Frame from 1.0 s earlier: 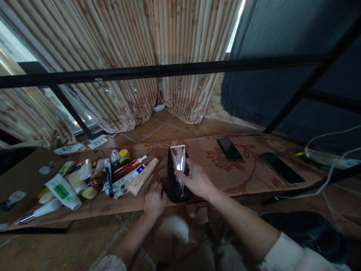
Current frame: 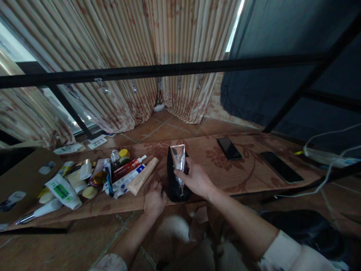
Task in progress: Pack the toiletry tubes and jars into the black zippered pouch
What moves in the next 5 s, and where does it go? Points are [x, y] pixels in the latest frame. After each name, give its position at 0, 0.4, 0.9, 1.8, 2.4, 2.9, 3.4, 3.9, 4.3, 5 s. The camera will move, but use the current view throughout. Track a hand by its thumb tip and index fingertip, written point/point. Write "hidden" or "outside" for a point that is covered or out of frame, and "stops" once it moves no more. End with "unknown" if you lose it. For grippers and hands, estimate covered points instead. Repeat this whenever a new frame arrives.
left hand: [163, 191]/[165, 186] [163, 191]/[165, 186] [163, 191]/[164, 185] [180, 178]/[172, 159] [182, 180]/[176, 168] [176, 185]/[174, 178] [179, 185]/[175, 181] [180, 185]/[175, 180] [180, 185]/[176, 178] [179, 186]/[176, 183]
right hand: [177, 171]/[180, 166] [177, 171]/[181, 167] [177, 171]/[181, 167] [178, 168]/[182, 166] [179, 165]/[182, 165] [183, 164]/[181, 164] [186, 167]/[184, 163] [185, 167]/[184, 164] [183, 169]/[184, 163] [178, 172]/[185, 163]

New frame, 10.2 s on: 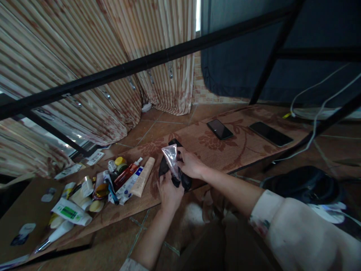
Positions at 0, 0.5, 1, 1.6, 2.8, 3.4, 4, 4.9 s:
right hand: [179, 163]/[175, 152] [179, 164]/[175, 152] [180, 164]/[175, 152] [179, 164]/[175, 151] [170, 166]/[178, 157] [169, 166]/[177, 158] [168, 162]/[178, 159] [169, 162]/[178, 160]

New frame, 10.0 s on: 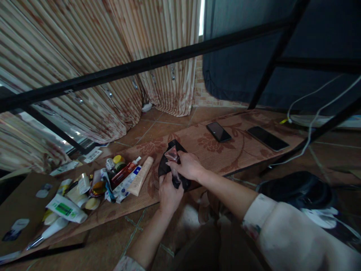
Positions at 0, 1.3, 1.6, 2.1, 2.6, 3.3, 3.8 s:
shiny rose-silver tube: [174, 161] [172, 161] [171, 161] [174, 155] [174, 155] [179, 152] [179, 161]
left hand: [180, 182]/[177, 178] [179, 181]/[176, 177] [179, 182]/[176, 177] [173, 174]/[167, 165] [161, 171]/[156, 159] [167, 169]/[160, 161] [166, 174]/[161, 164]
right hand: [169, 163]/[177, 160] [170, 168]/[176, 161] [174, 177]/[174, 163] [176, 169]/[176, 159] [174, 163]/[178, 156] [176, 158]/[184, 155] [175, 166]/[183, 152]

